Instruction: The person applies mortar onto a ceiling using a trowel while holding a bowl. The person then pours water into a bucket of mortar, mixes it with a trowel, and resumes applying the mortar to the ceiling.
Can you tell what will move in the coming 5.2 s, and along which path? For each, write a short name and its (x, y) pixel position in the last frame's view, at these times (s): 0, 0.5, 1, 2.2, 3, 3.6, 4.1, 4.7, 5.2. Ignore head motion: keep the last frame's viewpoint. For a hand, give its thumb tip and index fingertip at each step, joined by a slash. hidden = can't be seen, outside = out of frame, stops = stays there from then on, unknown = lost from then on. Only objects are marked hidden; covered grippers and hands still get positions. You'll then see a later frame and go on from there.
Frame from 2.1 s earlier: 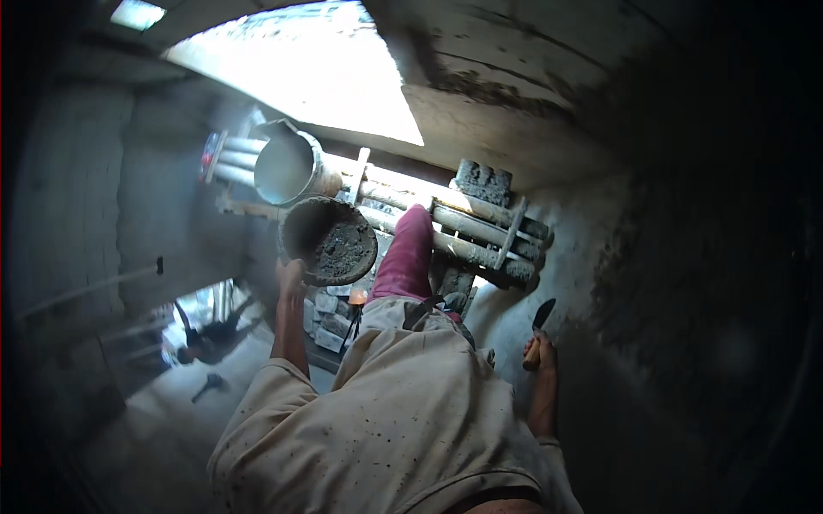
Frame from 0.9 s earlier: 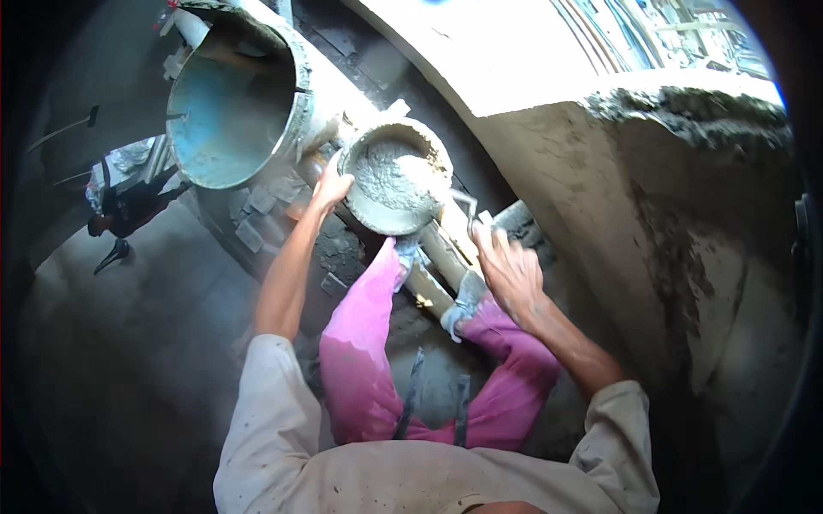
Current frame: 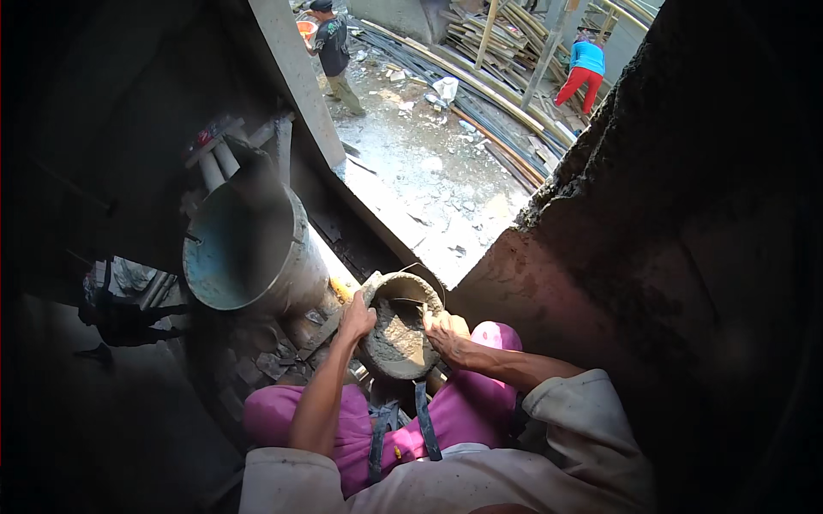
small black mortar bucket: (401, 325) (385, 340) (368, 334) (390, 332) (379, 339) (399, 333) (403, 331) (396, 336) (407, 338)
wooden-handled steel trowel: (417, 306) (400, 371) (390, 309) (397, 294) (405, 350) (401, 310) (413, 337) (402, 346) (416, 372)
left hand: (371, 312)/(361, 294) (349, 330)/(341, 318) (323, 324)/(318, 323) (359, 315)/(349, 308) (340, 329)/(330, 325) (366, 319)/(355, 312) (367, 321)/(358, 314) (358, 323)/(350, 317) (375, 321)/(365, 314)
right hand: (431, 332)/(428, 315) (406, 391)/(407, 385) (421, 339)/(418, 327) (429, 316)/(420, 299) (428, 369)/(427, 360) (425, 335)/(420, 323) (434, 363)/(430, 352) (424, 374)/(426, 361) (426, 390)/(429, 391)

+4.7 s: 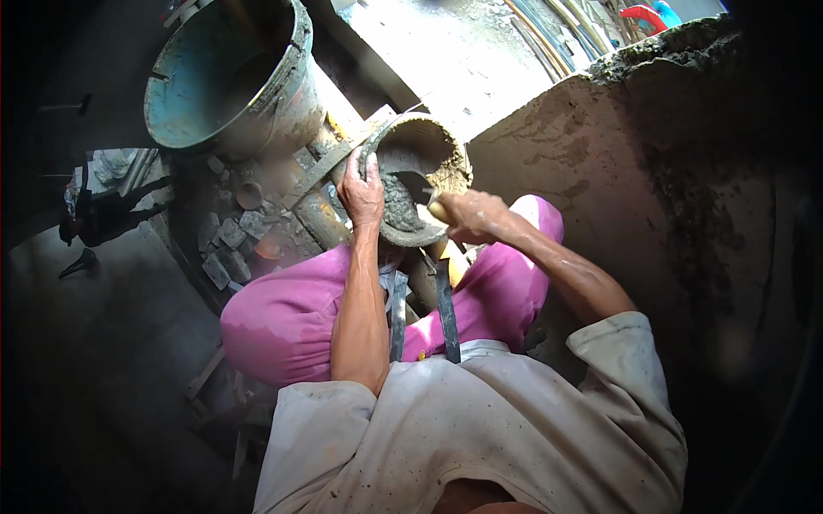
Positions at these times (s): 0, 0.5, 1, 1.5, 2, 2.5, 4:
small black mortar bucket: (414, 179) (427, 182) (403, 177) (388, 175) (389, 177) (358, 185) (695, 413)
wooden-handled steel trowel: (420, 190) (430, 227) (408, 211) (394, 215) (435, 198) (460, 168) outside
left hand: (368, 157)/(358, 149) (390, 156)/(379, 146) (363, 155)/(350, 148) (346, 158)/(329, 151) (345, 161)/(328, 154) (319, 191)/(315, 190) (753, 388)/(749, 309)
right hand: (444, 229)/(447, 214) (438, 250)/(442, 252) (441, 235)/(442, 221) (425, 227)/(424, 226) (449, 232)/(449, 230) (475, 214)/(477, 194) outside

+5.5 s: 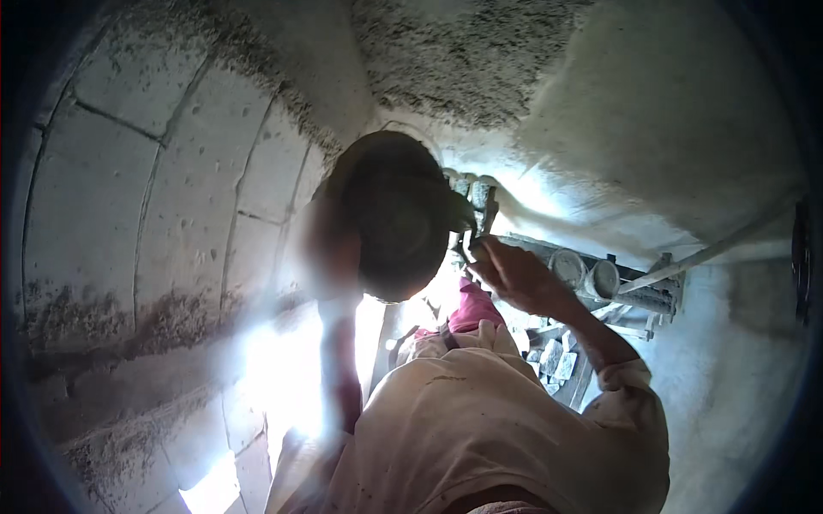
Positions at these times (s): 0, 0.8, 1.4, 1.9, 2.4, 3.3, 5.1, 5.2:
small black mortar bucket: (386, 216) (421, 230) (376, 248) (373, 233) (382, 124) (369, 178) (407, 131) (405, 112)
wooden-handled steel trowel: (463, 225) (453, 291) (408, 284) hidden (762, 179) (441, 180) hidden hidden
left hand: (348, 248)/(329, 203) (386, 247)/(373, 197) (346, 264)/(332, 224) (343, 243)/(330, 212) (370, 147)/(360, 120) (343, 193)/(335, 161) (377, 139)/(373, 127) (377, 120)/(370, 109)
right hand: (475, 271)/(479, 252) (455, 293)/(446, 302) (442, 286)/(416, 291) unknown

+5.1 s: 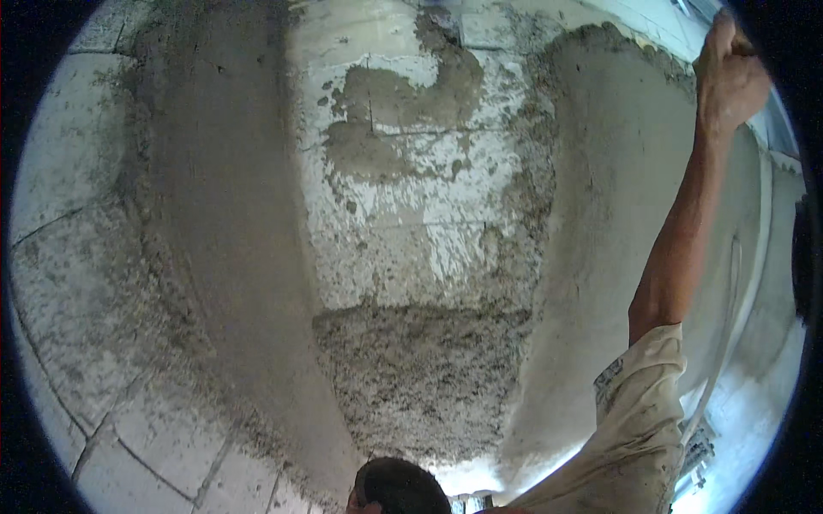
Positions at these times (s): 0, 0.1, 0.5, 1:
small black mortar bucket: (400, 491) (396, 476) (388, 476) outside
wooden-handled steel trowel: hidden hidden (376, 365) outside
left hand: (375, 501)/(369, 489) (373, 487)/(363, 474) (365, 481)/(349, 468) outside/(350, 506)

